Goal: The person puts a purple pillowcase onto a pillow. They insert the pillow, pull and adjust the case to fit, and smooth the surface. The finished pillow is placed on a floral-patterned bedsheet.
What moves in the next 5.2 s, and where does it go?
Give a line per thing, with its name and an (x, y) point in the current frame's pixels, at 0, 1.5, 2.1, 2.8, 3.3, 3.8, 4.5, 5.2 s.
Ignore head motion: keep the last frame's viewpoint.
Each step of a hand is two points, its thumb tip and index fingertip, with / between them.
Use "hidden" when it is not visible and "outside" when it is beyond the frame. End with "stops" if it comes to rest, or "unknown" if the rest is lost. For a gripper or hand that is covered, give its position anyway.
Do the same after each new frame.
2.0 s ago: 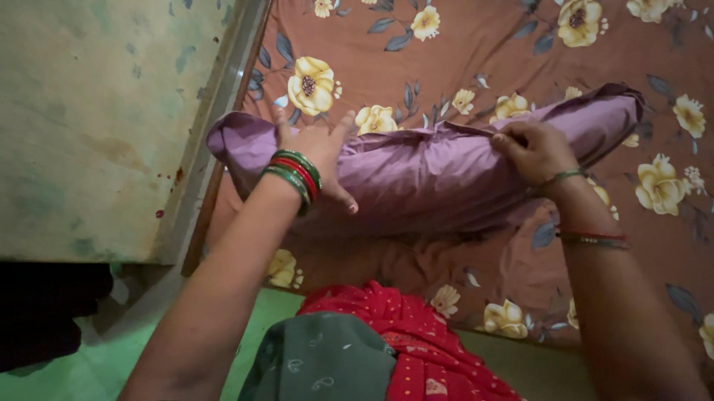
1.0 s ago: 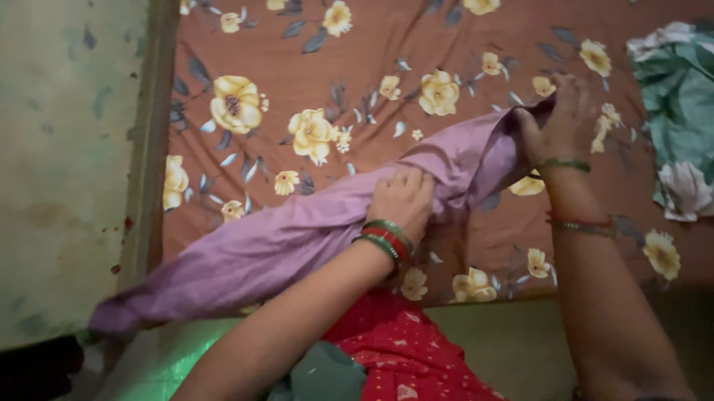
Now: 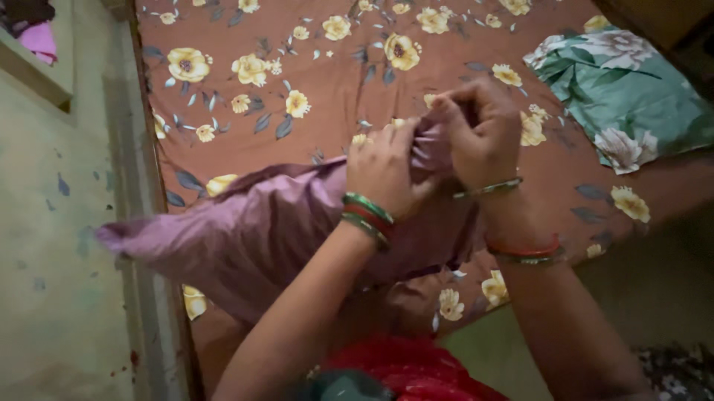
pillow in purple pillowcase: (307, 228) (351, 209) (354, 174) (361, 151) (372, 180) (380, 166) (395, 102) (392, 185)
left hand: (440, 176)/(409, 118) (215, 79)/(228, 84) (198, 93)/(201, 127) (131, 16)/(133, 67) (217, 98)/(230, 99) (186, 16)/(199, 19) outside (262, 98)/(273, 106)
right hand: (445, 100)/(448, 104) (260, 136)/(269, 121) (463, 140)/(460, 128) outside/(612, 27) (611, 94)/(567, 103) (694, 57)/(640, 71) outside/(690, 24) (483, 165)/(498, 171)

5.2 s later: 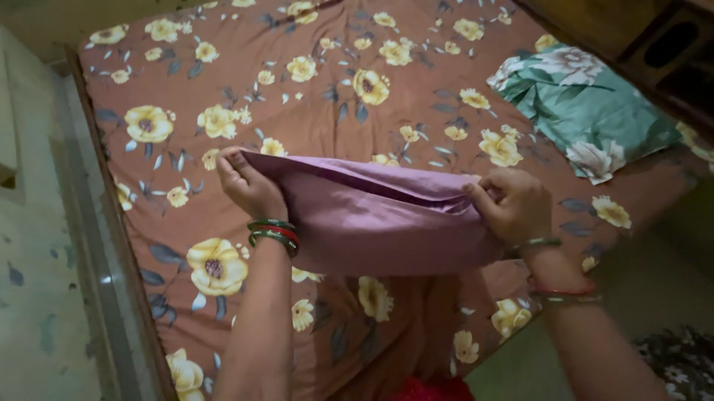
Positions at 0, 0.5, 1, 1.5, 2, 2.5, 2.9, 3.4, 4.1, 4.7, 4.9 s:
pillow in purple pillowcase: (377, 221) (393, 295) (388, 317) (384, 315) (383, 308) (381, 302) (379, 300) (387, 304) (397, 296) (417, 282) (430, 263)
left hand: (230, 154)/(243, 159) (301, 268)/(296, 271) outside/(371, 381) outside outside/(375, 359) outside/(330, 384) (377, 394)/(347, 335) (389, 357)/(364, 317) (367, 303)/(338, 283) (377, 270)/(344, 276) (389, 254)/(358, 264)
right hand: (464, 187)/(479, 190) (444, 348)/(461, 351) outside/(437, 395) outside outside outside (394, 382)/(397, 353) (406, 383)/(423, 341) (425, 310)/(449, 276) (458, 269)/(486, 262) (469, 237)/(503, 227)

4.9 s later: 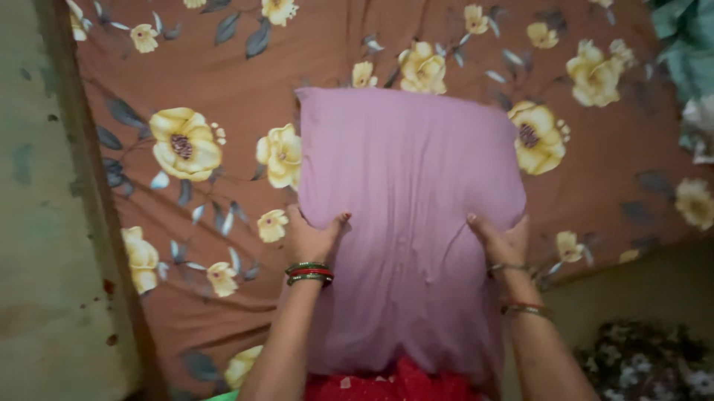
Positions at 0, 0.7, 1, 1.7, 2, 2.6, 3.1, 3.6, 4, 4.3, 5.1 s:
pillow in purple pillowcase: (407, 232) (445, 143) (439, 117) (439, 117) (439, 117) (439, 117) (439, 117) (439, 117) (439, 117) (439, 109) (443, 106)
left hand: (350, 217)/(306, 214) (435, 140)/(411, 116) (434, 145)/(409, 119) (430, 144)/(406, 120) (431, 136)/(408, 113) (431, 133)/(407, 109) (432, 133)/(408, 109) (435, 134)/(412, 111) stops
right hand: (472, 218)/(526, 213) (445, 138)/(458, 103) (449, 126)/(470, 91) (446, 127)/(466, 96) (448, 120)/(466, 90) (448, 117)/(465, 87) (449, 118)/(467, 86) (451, 121)/(463, 89) (461, 46)/(467, 19) (470, 30)/(479, 17) outside/(487, 1)

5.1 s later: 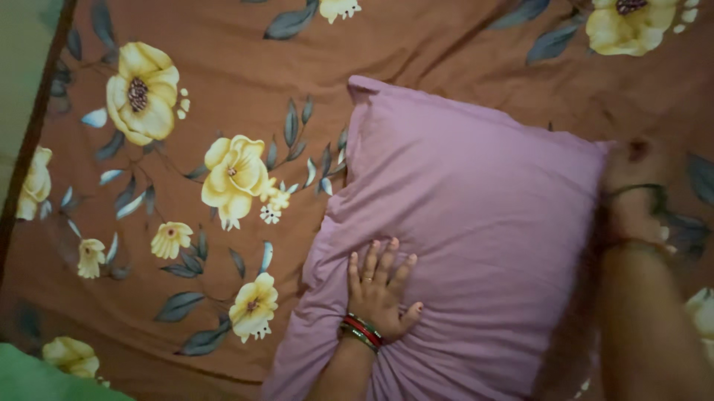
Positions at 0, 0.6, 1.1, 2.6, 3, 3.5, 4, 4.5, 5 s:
pillow in purple pillowcase: (452, 273) (458, 267) (457, 255) (482, 393) (482, 393) outside outside hidden outside
left hand: (417, 304)/(409, 255) (421, 304)/(411, 255) (420, 300)/(409, 253) outside/(396, 397) outside/(405, 396) (480, 370)/(404, 313) outside/(703, 375) outside outside
right hand: (614, 143)/(636, 160) (375, 124)/(400, 88) (392, 90)/(386, 91) outside/(426, 371) outside outside outside unknown

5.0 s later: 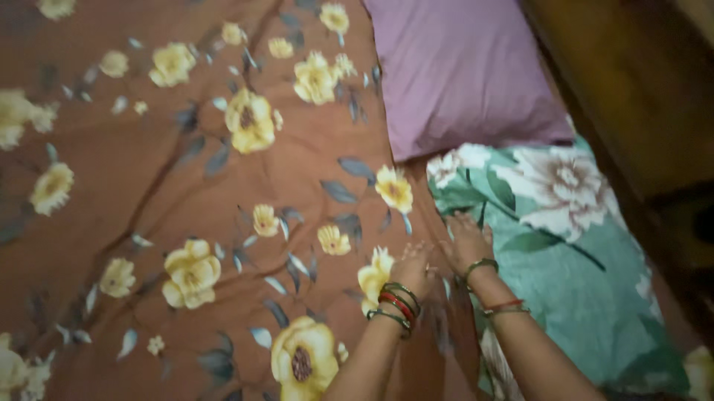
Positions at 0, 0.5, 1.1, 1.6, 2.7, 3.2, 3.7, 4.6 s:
left hand: (432, 271)/(429, 245) (384, 360)/(375, 309) (240, 372)/(207, 336) (93, 340)/(58, 321) (90, 352)/(56, 329) (87, 356)/(52, 336) (90, 358)/(55, 336) (82, 371)/(46, 350)
right hand: (443, 243)/(449, 215) (425, 293)/(453, 272) (292, 330)/(307, 306) (170, 363)/(182, 330) (137, 299)/(170, 258) (156, 285)/(173, 261) (107, 329)/(139, 287) (120, 294)/(144, 267)

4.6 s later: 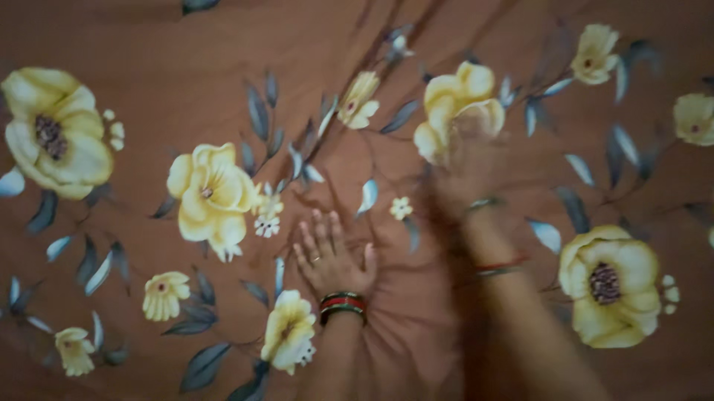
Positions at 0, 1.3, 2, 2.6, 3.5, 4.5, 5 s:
left hand: (369, 245)/(331, 212) (227, 386)/(187, 343) outside/(383, 369) outside outside (24, 303)/outside (23, 236)/outside
right hand: (418, 162)/(442, 129) outside/(285, 360) outside outside outside outside (31, 294)/(60, 258)

